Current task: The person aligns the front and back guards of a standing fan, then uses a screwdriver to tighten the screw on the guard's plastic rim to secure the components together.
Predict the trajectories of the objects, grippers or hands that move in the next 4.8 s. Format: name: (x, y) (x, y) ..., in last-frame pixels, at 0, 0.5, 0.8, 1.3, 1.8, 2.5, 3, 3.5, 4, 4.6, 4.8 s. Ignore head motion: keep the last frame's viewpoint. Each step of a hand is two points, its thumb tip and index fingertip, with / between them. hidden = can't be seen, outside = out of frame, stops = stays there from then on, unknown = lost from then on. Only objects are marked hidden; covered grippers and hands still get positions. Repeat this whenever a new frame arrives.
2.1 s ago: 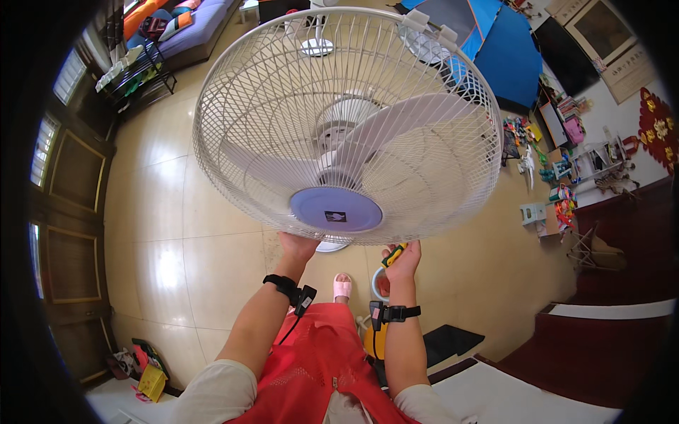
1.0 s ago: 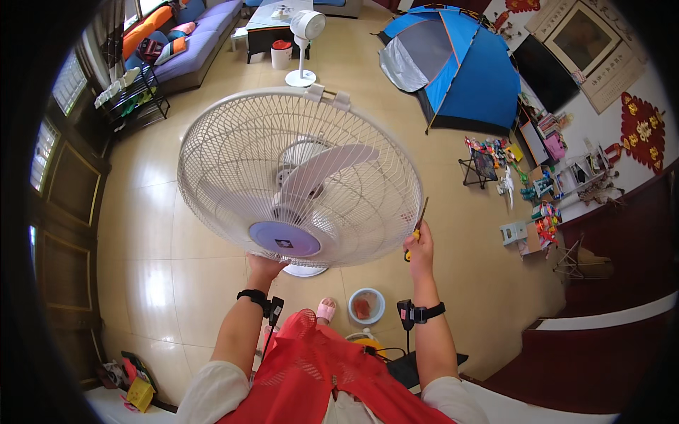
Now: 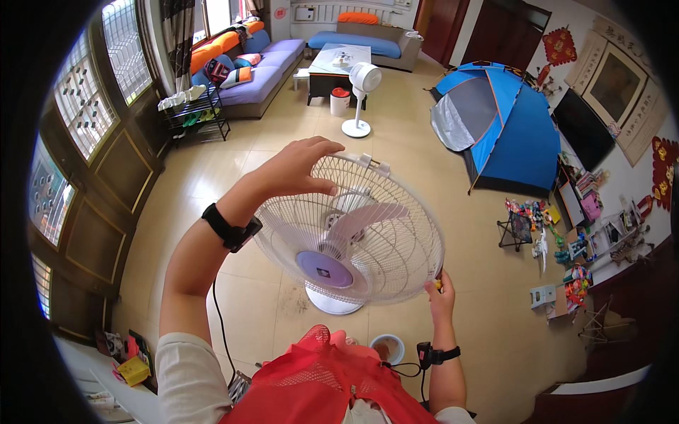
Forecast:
large white standing fan with purple hub cap: (344, 231) (344, 229) (346, 230) (358, 229) (358, 229) (349, 225) (363, 223) (360, 221) stops
yellow and green screwdriver: (438, 282) (439, 283) (438, 284) (436, 284) (435, 283) (452, 216) (425, 193) stops
left hand: (336, 193)/(343, 149) (340, 187)/(341, 146) (340, 185)/(339, 145) (338, 181)/(337, 146) (337, 203)/(342, 146) (339, 199)/(346, 150) (344, 200)/(354, 149) stops
right hand: (426, 282)/(433, 269) (429, 283)/(435, 272) (428, 283)/(436, 271) (424, 283)/(437, 270) (423, 282)/(437, 268) (454, 229)/(461, 212) (437, 208)/(441, 195) (440, 203)/(444, 190) (444, 202)/(446, 193) (444, 202)/(450, 191) (445, 196)/(449, 188)

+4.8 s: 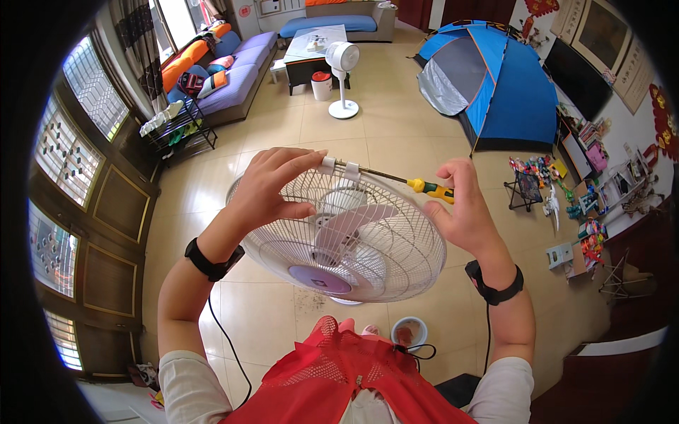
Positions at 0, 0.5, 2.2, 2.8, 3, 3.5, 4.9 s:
large white standing fan with purple hub cap: (336, 233) (334, 232) (319, 237) (320, 230) (315, 235) (309, 232) (307, 227)
yellow and green screwdriver: (412, 183) (411, 179) (449, 202) (465, 214) (472, 223) (463, 262) (451, 249)
left hand: (318, 215)/(322, 155) (319, 214)/(319, 153) (315, 213)/(316, 148) (216, 187)/(211, 173) (228, 210)/(231, 194) stops
right hand: (438, 189)/(441, 178) (433, 191)/(437, 176) (420, 249)/(440, 209) (423, 250)/(450, 217) (428, 245)/(458, 220) (437, 244)/(452, 244) (416, 249)/(450, 218)

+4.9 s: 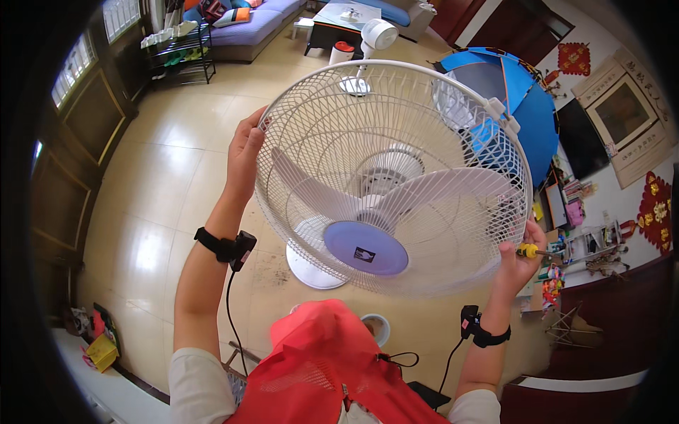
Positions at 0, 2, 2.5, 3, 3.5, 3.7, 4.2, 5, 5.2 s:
large white standing fan with purple hub cap: (386, 185) (361, 203) (364, 205) (401, 205) (400, 204) (397, 204) (392, 201) (385, 200) (386, 196)
yellow and green screwdriver: (532, 251) hidden hidden (503, 271) (502, 275) (502, 276) (500, 268) (510, 261) (514, 263)
left hand: (261, 127)/(267, 110) (247, 123)/(253, 117) (245, 121)/(256, 117) (247, 127)/(258, 120) (249, 127)/(256, 120) (244, 126)/(253, 120) (236, 126)/(246, 120) (244, 175)/(257, 166) (246, 173)/(260, 165)

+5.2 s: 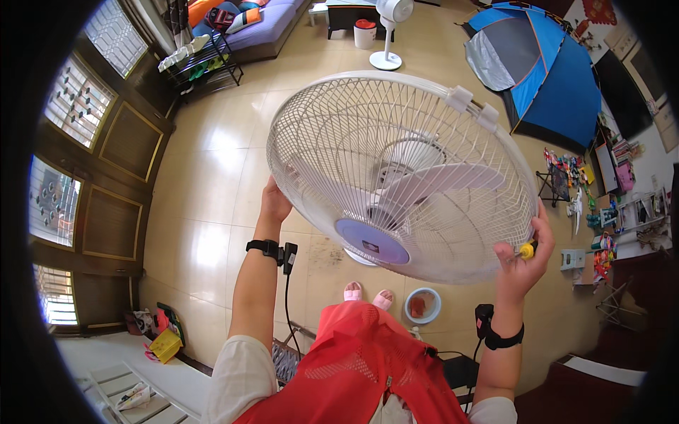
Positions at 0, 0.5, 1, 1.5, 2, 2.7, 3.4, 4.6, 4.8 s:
large white standing fan with purple hub cap: (399, 182) (398, 180) (397, 186) (395, 181) (387, 183) (379, 187) (400, 176) (424, 180) (422, 180)
yellow and green screwdriver: (525, 251) (525, 253) (523, 253) (521, 253) (515, 251) (513, 247) (522, 261) (491, 287) (526, 279)
left hand: (277, 173)/(289, 164) (276, 172)/(290, 164) (274, 171)/(284, 165) (263, 181)/(282, 170) (293, 206)/(304, 197) (295, 214)/(317, 204) (297, 211)/(323, 204) (313, 205)/(325, 199) (308, 206)/(319, 199)

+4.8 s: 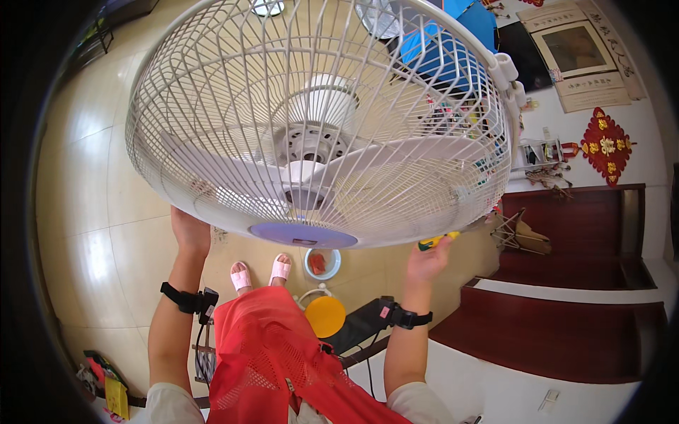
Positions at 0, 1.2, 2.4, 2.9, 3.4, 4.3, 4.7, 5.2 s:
large white standing fan with purple hub cap: (318, 141) (310, 149) (380, 195) (397, 199) (397, 201) (390, 207) (380, 211) (374, 211)
yellow and green screwdriver: (446, 237) (490, 232) (471, 198) (499, 154) (506, 148) (497, 140) (490, 136) (495, 144)
left hand: (181, 194)/(192, 180) (150, 197)/(159, 169) (354, 169)/(440, 33) (349, 159)/(436, 39) (354, 160)/(438, 37) (351, 161)/(446, 46) (348, 161)/(442, 52) (347, 163)/(448, 55)
right hand: (451, 240)/(446, 223) (478, 234)/(482, 213) (464, 204)/(497, 167) (501, 168)/(522, 148) (507, 164)/(522, 156) (502, 165)/(525, 152) (500, 166)/(522, 148) (514, 166)/(521, 155)

